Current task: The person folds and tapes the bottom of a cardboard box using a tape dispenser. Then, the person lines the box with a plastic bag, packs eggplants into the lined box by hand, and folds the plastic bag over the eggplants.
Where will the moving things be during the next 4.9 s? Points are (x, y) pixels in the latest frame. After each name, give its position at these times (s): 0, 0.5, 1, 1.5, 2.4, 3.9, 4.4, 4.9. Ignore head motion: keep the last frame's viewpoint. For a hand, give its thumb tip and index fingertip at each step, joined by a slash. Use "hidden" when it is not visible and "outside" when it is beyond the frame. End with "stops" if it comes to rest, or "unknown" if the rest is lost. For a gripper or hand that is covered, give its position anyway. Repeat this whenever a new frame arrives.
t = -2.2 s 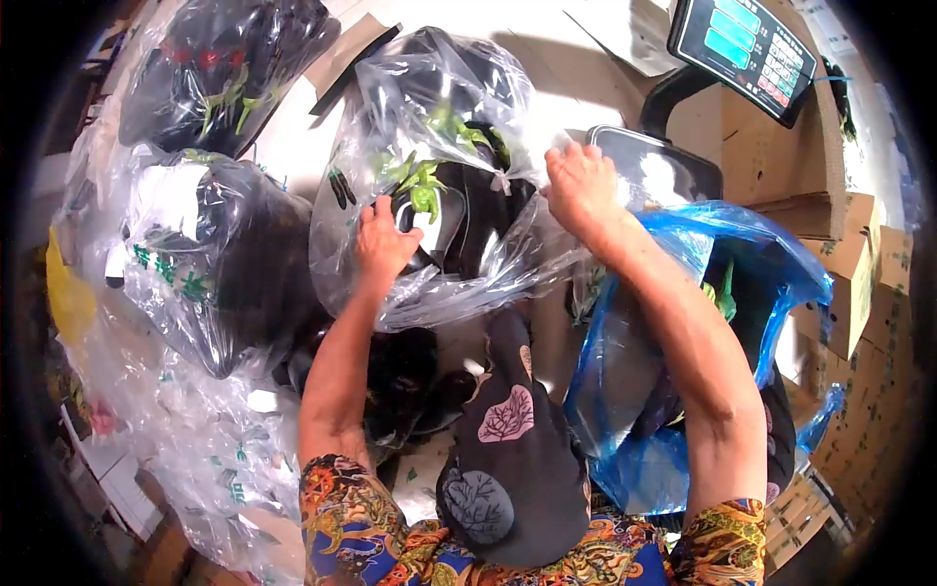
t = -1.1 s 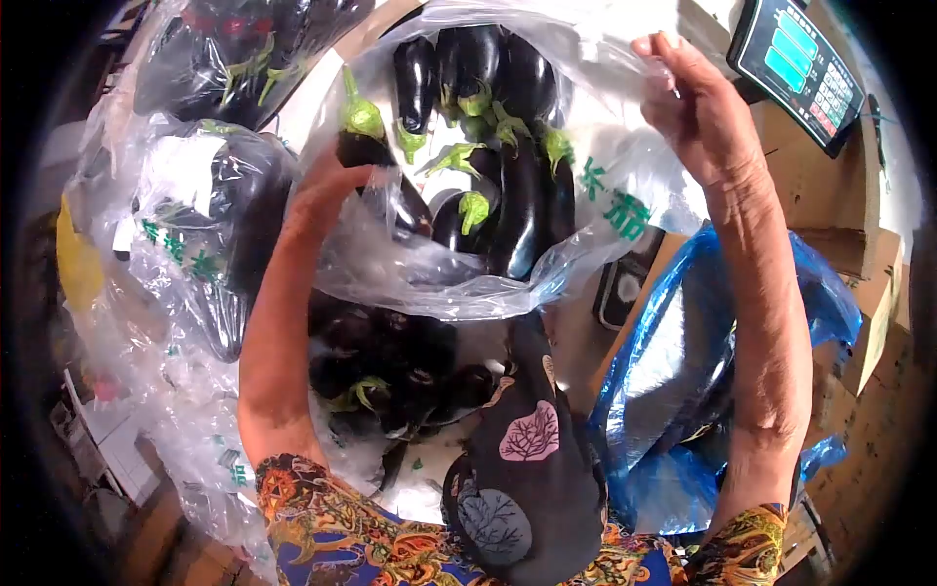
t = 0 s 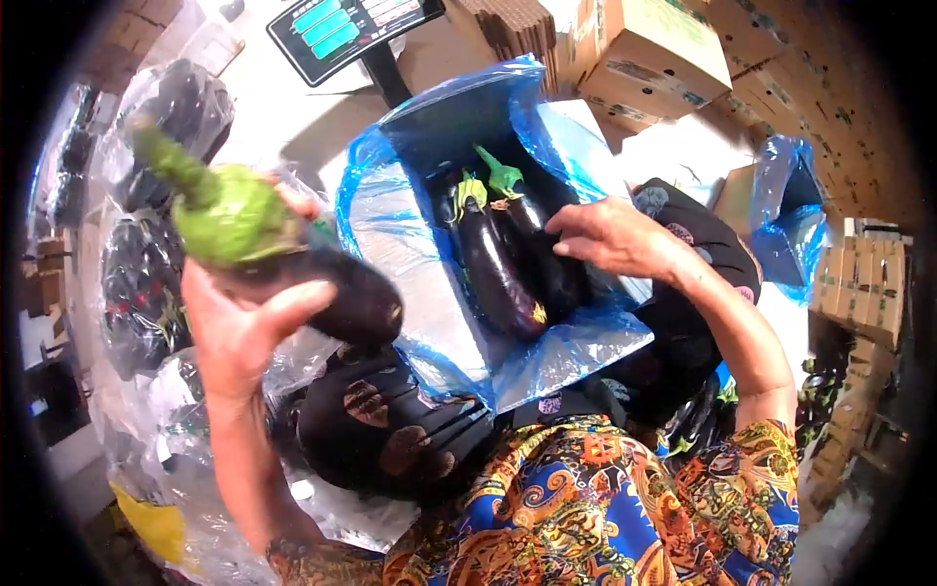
eggplant with large green cap: (293, 271) (583, 245) (520, 255) (525, 272) (503, 189) (563, 176) (583, 193) (510, 196)
purple eggplant with pale green stem: (495, 267) (495, 267) (495, 267) (495, 267) (495, 267) (495, 267) (497, 281) (488, 287)
dark eggplant with long green stem: (542, 242) (562, 295) (548, 273) (527, 230) hidden (526, 235) (526, 235) (541, 244)
left hand: (317, 288)/(263, 177) (547, 274)/(570, 192) (513, 298)/(522, 209) (521, 293)/(569, 267) (548, 312)/(583, 270) (469, 257)/(486, 210) (497, 228)/(479, 191) (472, 238)/(439, 213)
right hand: (562, 248)/(552, 230) (552, 264)/(547, 242) (515, 226)/(508, 211) (535, 213)/(520, 193) (562, 177)/(555, 146) (572, 179)/(580, 160) (579, 207)/(599, 171) (489, 213)/(524, 162)

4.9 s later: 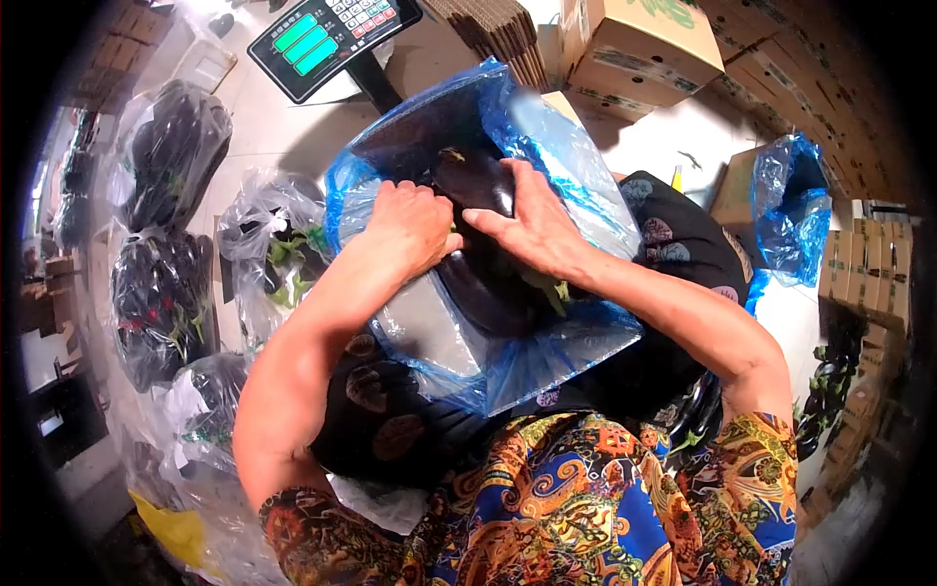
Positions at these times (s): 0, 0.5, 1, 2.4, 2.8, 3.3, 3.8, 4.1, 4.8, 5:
eggplant with large green cap: (489, 202) (484, 223) stops
blue plastic liner bag: (480, 249) (480, 249) (480, 249) (488, 251) (495, 244) (502, 260) (521, 281) (514, 278) (490, 243) (493, 241)
open cardboard box: (483, 249) (483, 249) (483, 249) (492, 250) (494, 246) (494, 246) (492, 245) (497, 250) (483, 221) (483, 221)
left hand: (461, 243)/(428, 219) (452, 248)/(426, 218) (449, 247)/(425, 218) (441, 238)/(447, 199) (361, 206)/(330, 192) (452, 193)/(402, 175) (489, 189)/(448, 152) (466, 185)/(433, 136) (360, 156)/(346, 108) (385, 144)/(376, 103)
right hand: (473, 219)/(509, 164) (493, 181)/(495, 169) (498, 183)/(479, 165) (543, 187)/(584, 140) (577, 165)/(574, 173) (516, 219)/(550, 170) (518, 214)/(520, 191) (510, 208)/(524, 190) (595, 123)/(601, 109) (523, 85)/(534, 55)

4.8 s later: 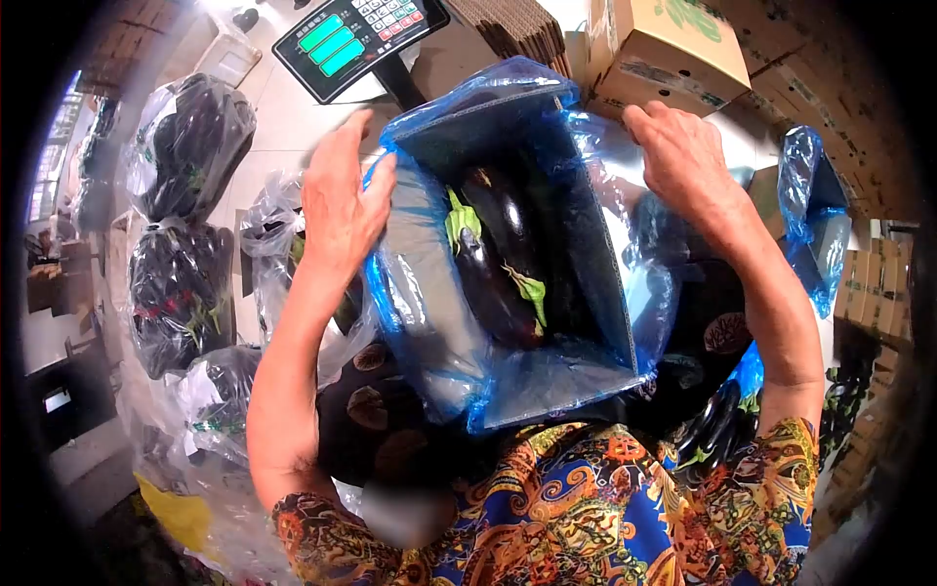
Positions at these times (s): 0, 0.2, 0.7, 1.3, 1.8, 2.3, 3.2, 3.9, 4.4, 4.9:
blue plastic liner bag: (512, 256) (514, 254) (506, 281) (496, 280) (508, 258) (528, 329) (544, 326) (543, 282) (520, 232) (520, 223)
left hand: (386, 163)/(373, 114) (411, 151)/(402, 109) (396, 151)/(398, 133) (457, 212)/(460, 202) (498, 315)/(507, 281) (526, 294)/(524, 265) (490, 283)/(494, 267) (539, 275)/(554, 233) (492, 233)/(520, 194) (476, 247)/(474, 245)
right hand: (619, 138)/(626, 124) (549, 98)/(560, 68) (528, 181)/(512, 166) (484, 145)/(478, 144) (567, 292)/(543, 268) (561, 260)/(556, 238) (635, 327)/(643, 347) (561, 226)/(570, 263) (521, 259)/(529, 240) (550, 198)/(534, 202)

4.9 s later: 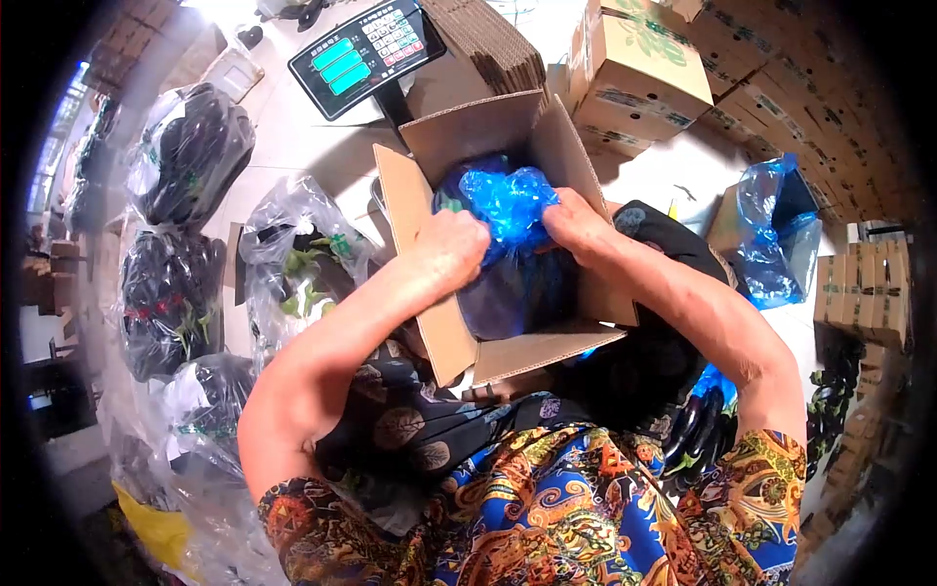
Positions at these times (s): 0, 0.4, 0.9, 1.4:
blue plastic liner bag: (508, 227) (485, 216) (506, 217) (501, 245)
left hand: (468, 251)/(465, 250) (556, 225)/(556, 223) (514, 296)/(518, 295) (474, 171)/(476, 148)
right hand: (535, 208)/(520, 213) (494, 186)/(494, 180) (534, 299)/(515, 270) (530, 311)/(524, 297)

